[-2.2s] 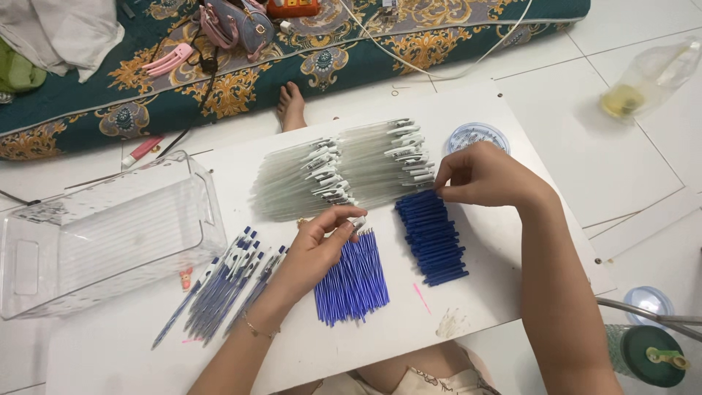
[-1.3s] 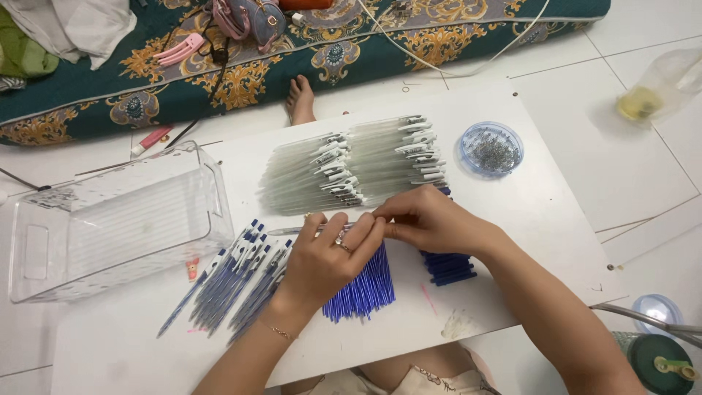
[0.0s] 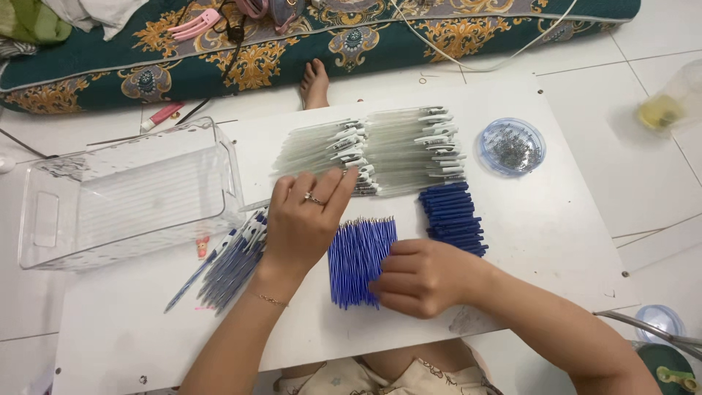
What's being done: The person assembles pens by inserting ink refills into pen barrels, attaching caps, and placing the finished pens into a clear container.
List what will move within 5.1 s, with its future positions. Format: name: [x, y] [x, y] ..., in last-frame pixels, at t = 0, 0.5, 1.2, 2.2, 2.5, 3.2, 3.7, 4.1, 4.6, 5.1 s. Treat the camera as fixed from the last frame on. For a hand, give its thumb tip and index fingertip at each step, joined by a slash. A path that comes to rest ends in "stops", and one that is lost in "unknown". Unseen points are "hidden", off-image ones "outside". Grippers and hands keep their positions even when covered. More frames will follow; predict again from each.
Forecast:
clear pen barrel with white clip: [298, 192] [310, 193] [314, 194] [442, 175] [444, 131] [482, 81] [412, 119] [405, 119] [408, 114] hidden
left hand: [335, 180]/[357, 172] [358, 191]/[364, 193] [364, 201]/[365, 201] [393, 229]/[386, 216] [399, 276]/[406, 265] [403, 281]/[391, 277] [398, 273]/[395, 262] [333, 224]/[324, 217] [296, 262]/[290, 261] [294, 264]/[305, 267]
right hand: [368, 293]/[383, 293] [376, 288]/[372, 279] [472, 149]/[468, 146] [421, 173]/[412, 161] [439, 129]/[430, 124] [494, 67]/[485, 66] [418, 128]/[409, 119] [409, 128]/[400, 123] [445, 109]/[435, 106] [401, 175]/[399, 176]

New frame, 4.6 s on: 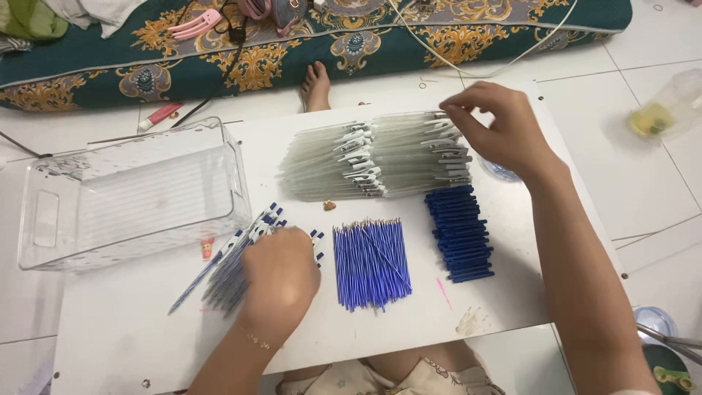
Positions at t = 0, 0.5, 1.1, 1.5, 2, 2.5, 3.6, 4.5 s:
clear pen barrel with white clip: hidden [278, 265] [295, 258] [326, 246] [344, 245] [343, 241] [336, 236] [338, 229]
dark blue pen plunger cap: hidden hidden hidden hidden [394, 208] [395, 203] [445, 202] hidden
blue ink refill: hidden hidden hidden hidden hidden hidden [371, 217] [387, 218]
left hand: [299, 263]/[292, 262] [296, 265]/[307, 268] [327, 248]/[316, 245] [361, 223]/[357, 218] [383, 223]/[378, 219] [382, 217]/[390, 210] [376, 220]/[377, 225] [385, 221]/[388, 222]
right hand: [449, 111]/[440, 108] [408, 176]/[405, 177] [372, 234]/[368, 221] [375, 215]/[365, 219] [392, 206]/[393, 218] [409, 198]/[405, 192] [465, 207]/[460, 205] [398, 216]/[397, 211]

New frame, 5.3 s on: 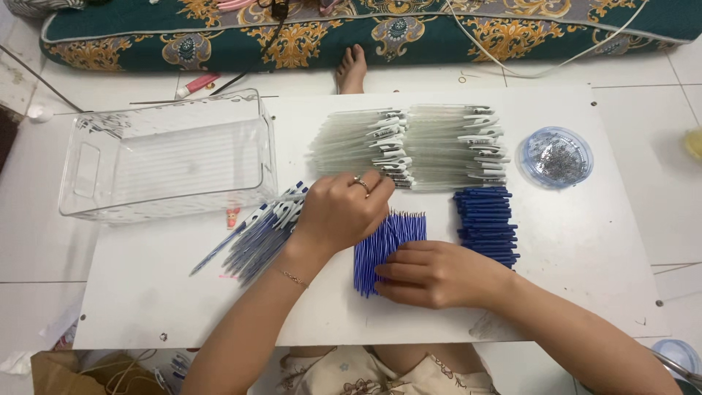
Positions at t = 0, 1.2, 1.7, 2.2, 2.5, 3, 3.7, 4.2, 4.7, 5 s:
clear pen barrel with white clip: [338, 192] [350, 197] [381, 211] [504, 143] [458, 124] [457, 121] hidden hidden hidden hidden
clear pen barrel with white clip: hidden hidden hidden hidden hidden hidden [300, 229] [336, 211] [386, 217] [401, 210]
dark blue pen plunger cap: hidden hidden hidden hidden hidden hidden hidden [367, 178] [422, 184] [457, 187]
left hand: [382, 190]/[381, 186] [413, 204]/[404, 212] [421, 209]/[422, 214] [420, 243]/[417, 240] [407, 263]/[421, 266] [401, 254]/[408, 263] [315, 225]/[322, 231] [359, 199]/[354, 192] [411, 211]/[418, 201] [409, 209]/[421, 197]
right hand: [382, 288]/[382, 289] [437, 186]/[427, 183] [493, 156]/[488, 142] [493, 142]/[485, 140] [500, 130]/[492, 128] [509, 127]/[496, 122] [506, 130]/[498, 125] [431, 193]/[422, 178] [433, 199]/[425, 198] [462, 183]/[457, 189]

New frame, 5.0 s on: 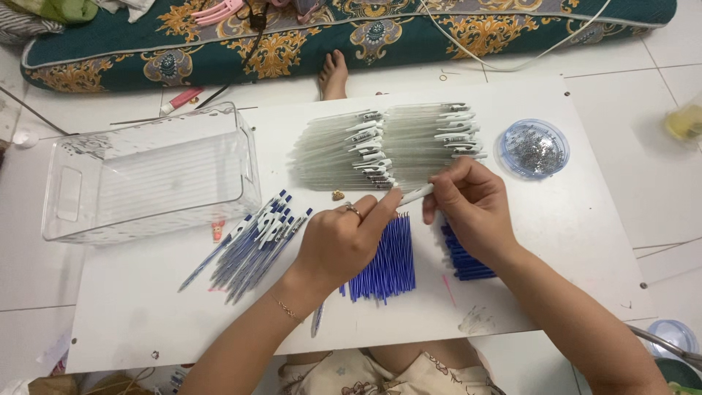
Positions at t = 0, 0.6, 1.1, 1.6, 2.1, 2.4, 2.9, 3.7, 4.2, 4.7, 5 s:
clear pen barrel with white clip: [382, 211] [376, 212] [378, 215] [377, 205] [354, 203] [343, 190] [310, 189] [319, 190] [335, 210] [337, 197] [359, 201]
dark blue pen plunger cap: [434, 184] [460, 177] [465, 191] hidden hidden hidden hidden hidden hidden hidden hidden
blue ink refill: hidden hidden hidden hidden hidden [411, 194] [391, 226] [382, 257] hidden hidden hidden
left hand: [388, 209]/[399, 196] [383, 206]/[400, 216] [388, 215]/[393, 223] [391, 208]/[404, 199] [394, 200]/[391, 196] [387, 200]/[396, 187] [356, 182]/[352, 178] [368, 199]/[376, 189] [403, 219]/[381, 227] [394, 204]/[390, 211] [400, 203]/[402, 203]
right hand: [439, 179]/[435, 186] [482, 177]/[492, 178] [486, 197]/[485, 201] [440, 205]/[428, 191] [410, 208]/[399, 203] [420, 200]/[415, 197] [405, 258]/[417, 260] [381, 265]/[380, 266] [394, 215]/[380, 237] [527, 146]/[518, 127] [466, 156]/[458, 137]

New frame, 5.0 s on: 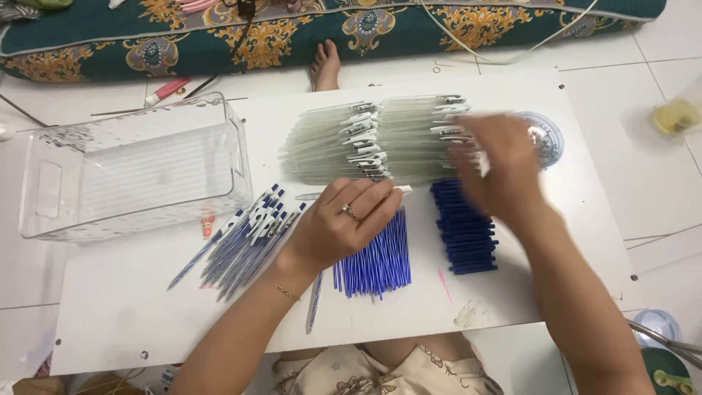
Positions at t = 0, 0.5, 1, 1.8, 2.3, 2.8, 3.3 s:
clear pen barrel with white clip: [353, 193] [439, 155] [434, 175] hidden hidden hidden hidden
clear pen with white clip: [317, 285] [317, 285] [319, 283] [365, 216] [366, 221] [369, 223] [365, 227]
dark blue pen plunger cap: hidden hidden [329, 229] [406, 182] [410, 191] [415, 199] [426, 198]
left hand: [394, 195]/[397, 196] [353, 189]/[346, 204] [322, 264]/[323, 273] [378, 212]/[372, 205] [393, 212]/[387, 213] [388, 212]/[413, 198] [392, 213]/[415, 205]
right hand: [460, 148]/[453, 128] [461, 151]/[451, 152] [461, 166]/[459, 166] [404, 199]/[398, 197] [413, 197]/[414, 200] [428, 182]/[424, 200] [422, 192]/[410, 203]

